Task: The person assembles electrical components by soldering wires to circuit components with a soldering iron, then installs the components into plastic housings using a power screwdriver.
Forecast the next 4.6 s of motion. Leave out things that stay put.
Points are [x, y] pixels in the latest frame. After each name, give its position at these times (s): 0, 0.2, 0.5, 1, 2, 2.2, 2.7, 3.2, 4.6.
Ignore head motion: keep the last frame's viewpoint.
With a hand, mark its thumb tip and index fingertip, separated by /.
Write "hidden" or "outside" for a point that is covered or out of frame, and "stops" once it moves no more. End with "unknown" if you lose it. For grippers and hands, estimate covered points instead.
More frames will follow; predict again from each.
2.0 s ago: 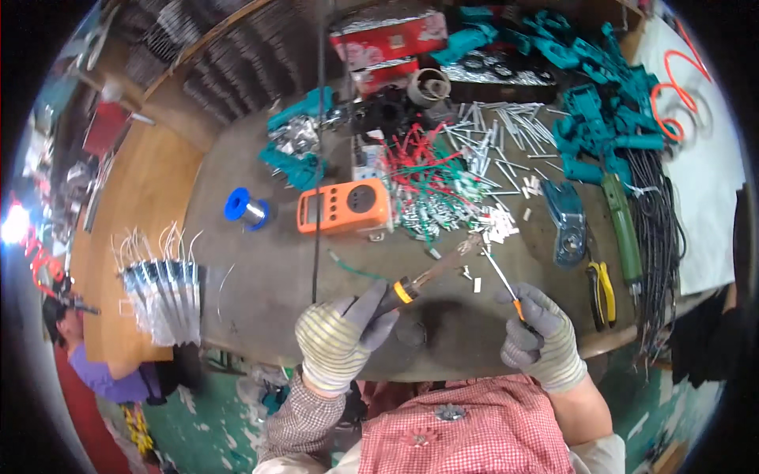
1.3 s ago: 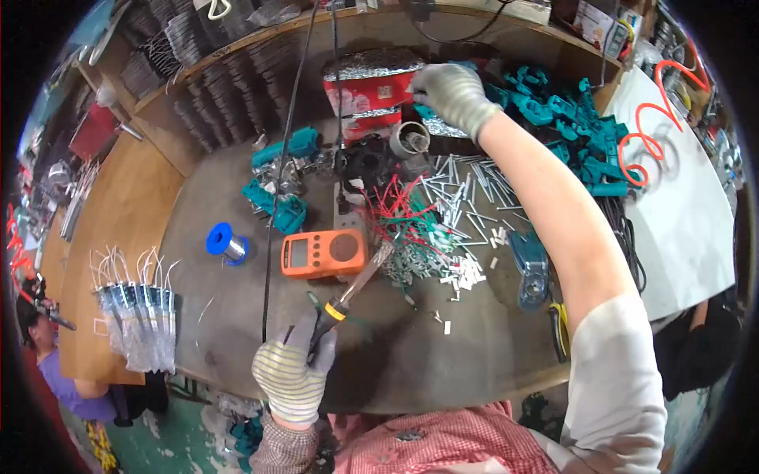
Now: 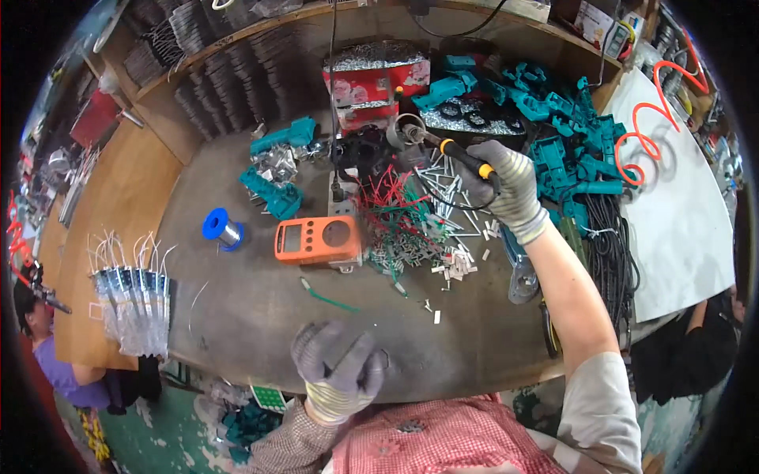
black and yellow soldering iron: [451, 149] [442, 148] [423, 147] stops
bubble-wrapped heating plate: hidden hidden hidden [128, 326] [342, 359] [340, 359] [328, 361] stops
bent metal stand bracket: hidden hidden hidden [500, 267] [474, 309] [430, 309] [389, 309] [355, 308] [346, 310]
left hand: [375, 361]/[364, 343] [356, 362]/[349, 341] [354, 362]/[347, 343] [113, 316]/[100, 310] [419, 362]/[424, 348] [420, 368]/[426, 353] [412, 380]/[413, 356] [405, 374]/[423, 354] [409, 369]/[419, 355]
right hand: [472, 169]/[474, 155] [457, 168]/[457, 156] [462, 164]/[441, 148] [524, 242]/[517, 225] [479, 313]/[482, 304] [450, 338]/[451, 315] [459, 267]/[450, 264] [437, 193]/[450, 185] [506, 259]/[501, 252]

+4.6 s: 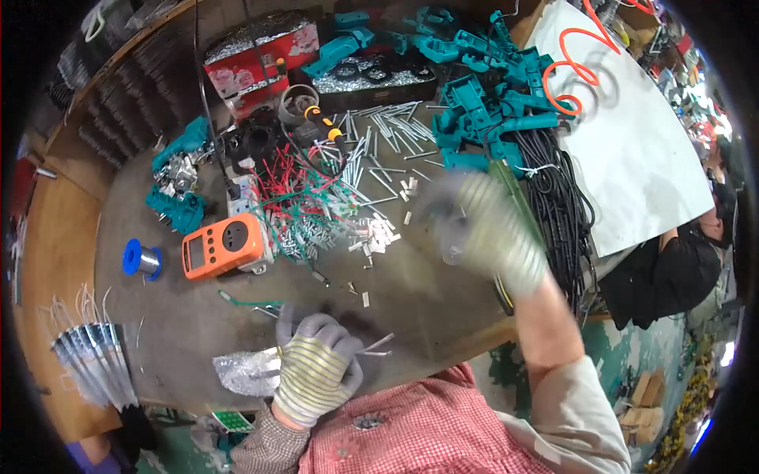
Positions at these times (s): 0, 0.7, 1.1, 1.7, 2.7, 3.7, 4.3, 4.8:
bubble-wrapped heating plate: [270, 369] [240, 377] [240, 377] [240, 377] [240, 377] [240, 377] [240, 377] [250, 364]
bent metal stand bracket: [270, 313] [295, 342] [314, 362] [314, 362] [314, 362] [314, 362] [314, 362] hidden
teal plastic handle housing: hidden [339, 265] [247, 250] [274, 259] [327, 268] [374, 257] [393, 321] [398, 332]
long silver screws: hidden hidden hidden [355, 266] [337, 298] hidden hidden hidden
left hand: [355, 362]/[360, 347] [336, 309]/[344, 273] [253, 317]/[261, 269] [299, 335]/[289, 280] [330, 329]/[244, 269] [337, 352]/[281, 253] [338, 376]/[288, 261] [355, 384]/[344, 301]
right hand: [436, 220]/[428, 212] [382, 270]/[363, 246] [399, 156]/[395, 146] [349, 278]/[346, 205] [367, 315]/[345, 308] [361, 358]/[319, 361] [439, 322]/[404, 311] [429, 331]/[400, 322]

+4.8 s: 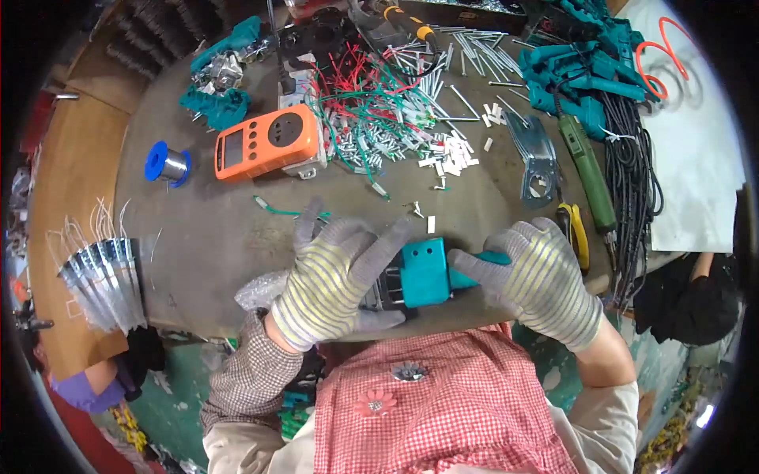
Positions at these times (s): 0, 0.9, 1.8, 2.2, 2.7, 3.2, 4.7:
teal plastic handle housing: [457, 270] [458, 265] [436, 273] [437, 272] [435, 273] [433, 276] [440, 274]
green power screwdriver: [588, 175] [604, 164] [551, 235] [552, 231] [550, 226] [551, 229] [554, 282]
left hand: [394, 324]/[402, 223] [398, 314]/[403, 222] [398, 316]/[400, 224] [368, 317]/[379, 294] [365, 310]/[397, 295] [367, 308]/[396, 293] [396, 313]/[367, 249]
right hand: [491, 276]/[462, 258] [604, 197]/[613, 164] [616, 214]/[586, 200] [619, 205]/[590, 188] [605, 195]/[588, 184] [608, 194]/[590, 182] [614, 262]/[601, 238]

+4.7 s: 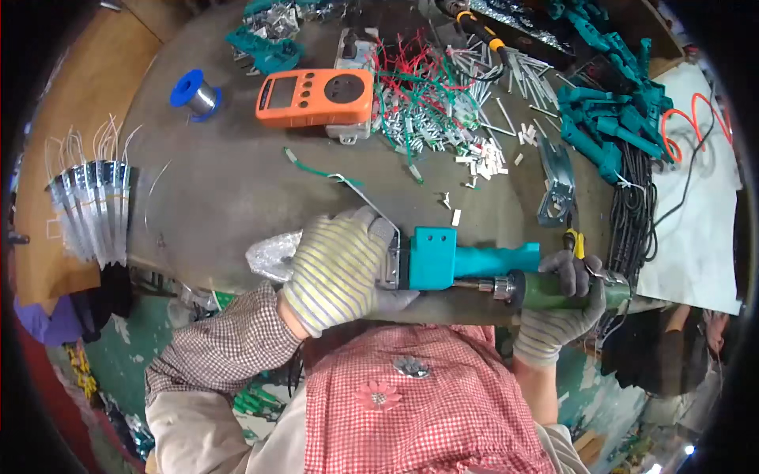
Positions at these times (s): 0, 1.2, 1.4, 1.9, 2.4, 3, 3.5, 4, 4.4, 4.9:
bubble-wrapped heating plate: [291, 257] [305, 249] stops
bent metal stand bracket: [377, 210] [374, 327] stops
teal plastic handle housing: [465, 261] [459, 278] stops
green power screwdriver: [557, 292] [588, 202] stops
green wire with indicator lamp: [319, 172] [322, 177] [329, 146] [440, 193] [447, 198] [424, 194] [419, 237] [481, 251] [469, 322] [486, 331]
red wire with indicator lamp: hidden [507, 173] [521, 249] [466, 326] [471, 330] [443, 292] [443, 292] [443, 292] [443, 292] [435, 259]
left hand: [404, 295]/[391, 226] [285, 174]/[292, 160] [298, 162]/[303, 147] [434, 239]/[427, 215] [437, 241]/[428, 216] [435, 242]/[437, 224] [386, 224]/[378, 206] [375, 298]/[386, 274] [362, 225]/[361, 213] [454, 281]/[442, 263]
right hand: [610, 285]/[602, 262] [516, 179]/[512, 159] [502, 274]/[504, 252] [457, 319]/[450, 300] [460, 320]/[455, 307] [453, 290]/[456, 256] [442, 280]/[449, 262] [503, 296]/[510, 286] [485, 339]/[494, 322] [456, 341]/[460, 321]

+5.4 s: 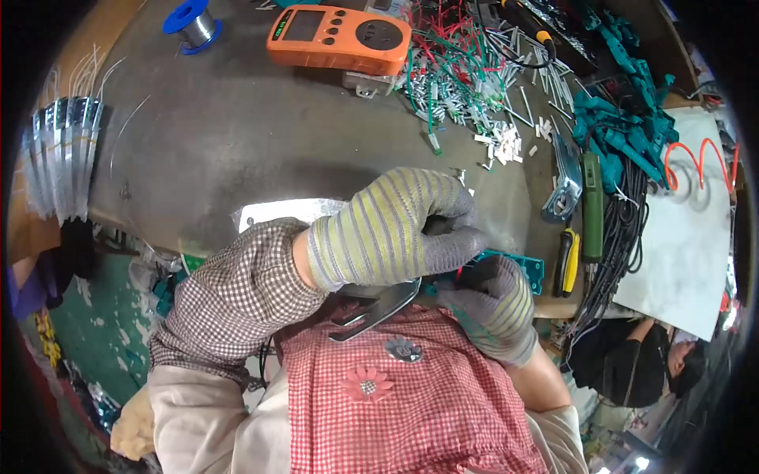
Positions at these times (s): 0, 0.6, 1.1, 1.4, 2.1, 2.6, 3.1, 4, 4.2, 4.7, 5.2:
bubble-wrapped heating plate: [302, 214] [302, 214] [377, 259] [380, 259] [232, 281] [235, 279] [251, 278] [193, 151] [214, 110] [231, 46] [231, 46]
bent metal stand bracket: [377, 312] [377, 312] [380, 314] [375, 315] [402, 325] [414, 318] [325, 297] [180, 248] [186, 188] [174, 65] [174, 65]
teal plastic handle housing: [489, 258] [464, 264] [459, 250] [464, 251] [481, 261] [477, 258] [473, 252] [326, 284] [293, 270] [179, 176] [179, 176]
green wire with indicator lamp: [474, 326] [471, 275] [461, 269] [466, 290] [484, 262] [489, 275] [498, 280] [289, 228] [268, 200] [191, 134] hidden
red wire with indicator lamp: [460, 271] [445, 236] [445, 236] [445, 236] [473, 269] [476, 273] [476, 260] [290, 244] [273, 213] [182, 147] hidden
bubble-wrapped heating plate: hidden hidden hidden hidden hidden hidden hidden hidden hidden [71, 167] [228, 180]
left hand: [468, 247]/[451, 240] [356, 328]/[333, 312] [359, 289]/[406, 212] [366, 283]/[409, 211] [376, 286]/[424, 232] [375, 291]/[430, 231] [380, 296]/[426, 239] [165, 178]/[150, 103] [111, 166]/[99, 138] unknown
right hand: [442, 306]/[443, 297] [446, 294]/[452, 282] [446, 295]/[445, 276] [443, 303]/[446, 280] [447, 290]/[461, 232] [445, 296]/[458, 230] [446, 296]/[458, 234] [343, 309]/[346, 295] [288, 277]/[296, 280] [199, 242]/[216, 226] [561, 181]/[583, 175]

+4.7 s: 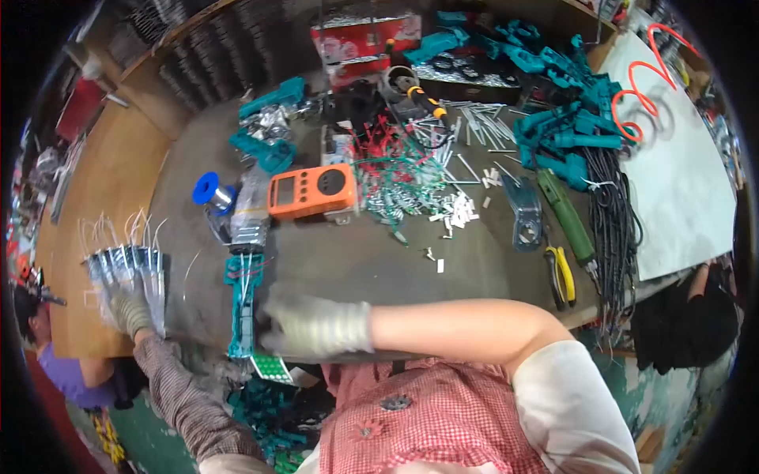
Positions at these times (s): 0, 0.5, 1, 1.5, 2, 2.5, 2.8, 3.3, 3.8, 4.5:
bubble-wrapped heating plate: [145, 290] [272, 300] [330, 319] [345, 325] [333, 334] [322, 337] [324, 334] [326, 332] [337, 331] [350, 331]
bent metal stand bracket: [524, 211] [528, 208] [508, 239] [427, 260] [428, 334] [354, 270] [359, 269] [359, 268] [365, 280] [372, 296]
teal plastic handle housing: [557, 165] [557, 165] [557, 165] [557, 165] [557, 165] [557, 165] [558, 165] [569, 153] [579, 188] [548, 169]
left hand: [138, 273]/[109, 267] [267, 306]/[257, 266] [422, 340]/[426, 286] [450, 326]/[447, 311] [439, 338]/[433, 301] [424, 334]/[442, 292] [431, 342]/[444, 296] [427, 338]/[443, 293] [441, 342]/[441, 284] [354, 100]/[354, 96]
right hand: [268, 334]/[278, 326] [526, 215]/[545, 198] [522, 248]/[522, 234] [458, 285]/[454, 265] [450, 291]/[437, 275] [478, 180]/[480, 175] [564, 162]/[560, 156] [580, 173]/[581, 158] [576, 189]/[582, 179] [557, 148]/[554, 147]

